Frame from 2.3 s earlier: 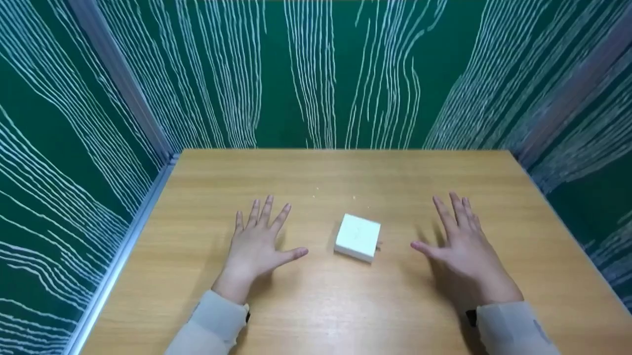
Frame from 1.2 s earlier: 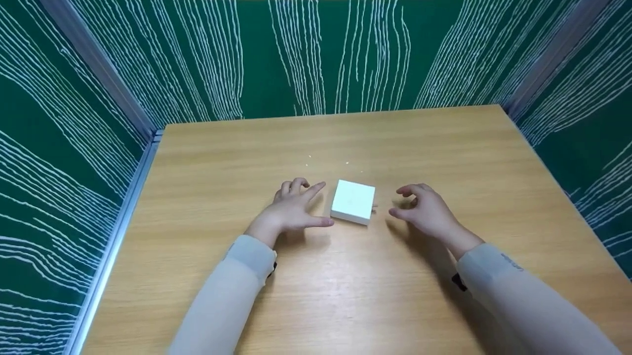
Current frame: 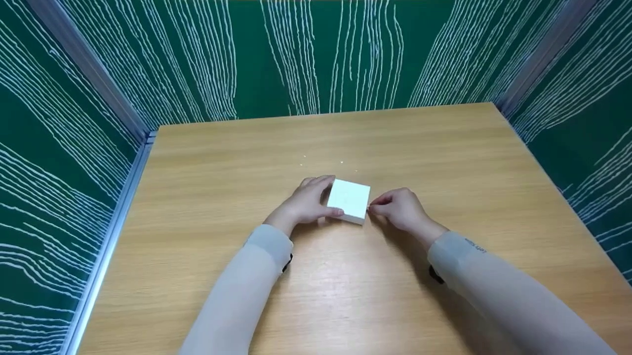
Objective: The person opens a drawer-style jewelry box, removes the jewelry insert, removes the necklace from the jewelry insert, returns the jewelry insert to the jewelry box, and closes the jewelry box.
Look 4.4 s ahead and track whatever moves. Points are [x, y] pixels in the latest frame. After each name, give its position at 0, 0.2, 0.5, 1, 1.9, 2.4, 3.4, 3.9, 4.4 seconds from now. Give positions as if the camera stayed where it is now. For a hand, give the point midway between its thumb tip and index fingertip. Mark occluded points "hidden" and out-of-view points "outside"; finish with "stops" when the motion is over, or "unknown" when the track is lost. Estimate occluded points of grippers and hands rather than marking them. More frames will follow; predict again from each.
white drawer-style jewelry box: [349, 201] [349, 201] [349, 201] [349, 201] [354, 203] [355, 203] [359, 205] stops
right hand: [381, 206] [382, 207] [383, 208] [386, 211] [396, 214] [399, 216] [411, 218] [415, 219] [417, 220]

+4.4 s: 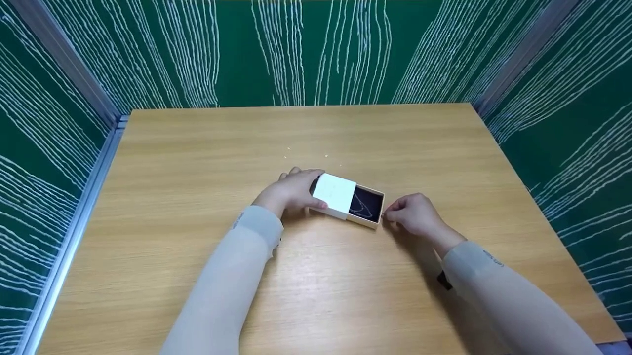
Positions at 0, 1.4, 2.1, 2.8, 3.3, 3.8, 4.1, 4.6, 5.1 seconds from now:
right hand: [399, 215] [392, 202] [384, 207] [381, 206] [382, 205] [382, 205] [383, 206] [386, 202] [393, 203]

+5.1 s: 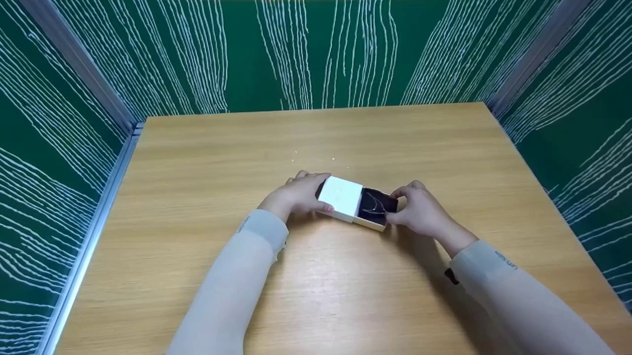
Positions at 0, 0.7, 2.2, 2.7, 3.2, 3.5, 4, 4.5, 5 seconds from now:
black square jewelry insert: [376, 206] [378, 206] [381, 197] [380, 194] [377, 190] stops
thin silver necklace: [374, 206] [375, 207] [377, 198] [376, 195] [373, 193] stops
left hand: [345, 190] [345, 190] [346, 189] [348, 190] [359, 187] [368, 192] stops
right hand: [400, 206] [398, 207] [401, 200] [401, 196] [397, 194] [396, 192] stops

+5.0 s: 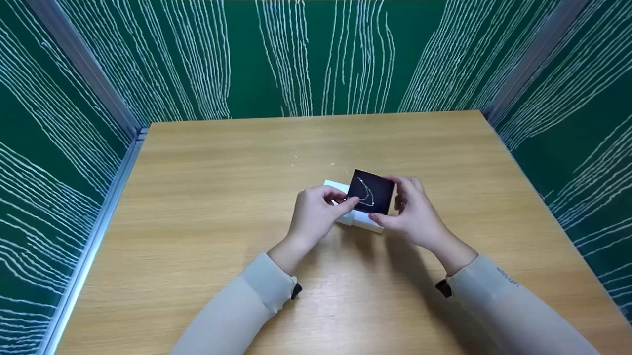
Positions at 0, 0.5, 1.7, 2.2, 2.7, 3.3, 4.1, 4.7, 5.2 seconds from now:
black square jewelry insert: [370, 192] [370, 193] [375, 192] [382, 193] [383, 194] [380, 194] [384, 195] stops
thin silver necklace: [366, 195] [364, 195] [363, 193] [364, 192] [359, 192] [349, 193] [345, 191] [339, 182] [335, 180]
left hand: [367, 198] [362, 200] [353, 203] [348, 196] [340, 193] [328, 190] [321, 185] [316, 184] [310, 180]
right hand: [388, 195] [388, 196] [394, 196] [400, 197] [402, 197] [399, 200] [404, 200] stops

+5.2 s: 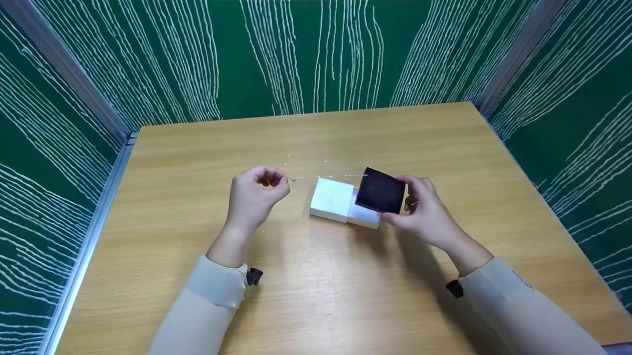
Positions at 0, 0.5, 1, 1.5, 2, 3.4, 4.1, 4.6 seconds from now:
thin silver necklace: [327, 177] [317, 177] [300, 185] [293, 191] [286, 198] [266, 210] stops
left hand: [301, 178] [291, 175] [285, 173] [277, 171] [276, 172] [276, 188] [277, 197] [279, 207]

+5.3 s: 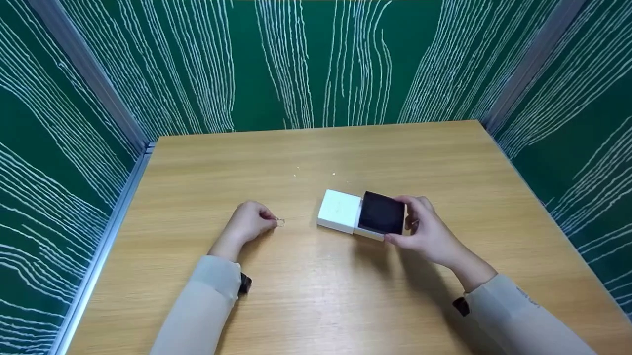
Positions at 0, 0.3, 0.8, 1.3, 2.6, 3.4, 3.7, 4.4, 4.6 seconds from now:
black square jewelry insert: [381, 214] [382, 214] [382, 215] [385, 215] [395, 213] [393, 211] [392, 211] [390, 215] [389, 217]
left hand: [290, 221] [292, 212] [309, 197] [327, 198] [341, 202] stops
right hand: [401, 216] [401, 217] [402, 218] [405, 218] [415, 213] [411, 212] [410, 212] [407, 215] [406, 217]

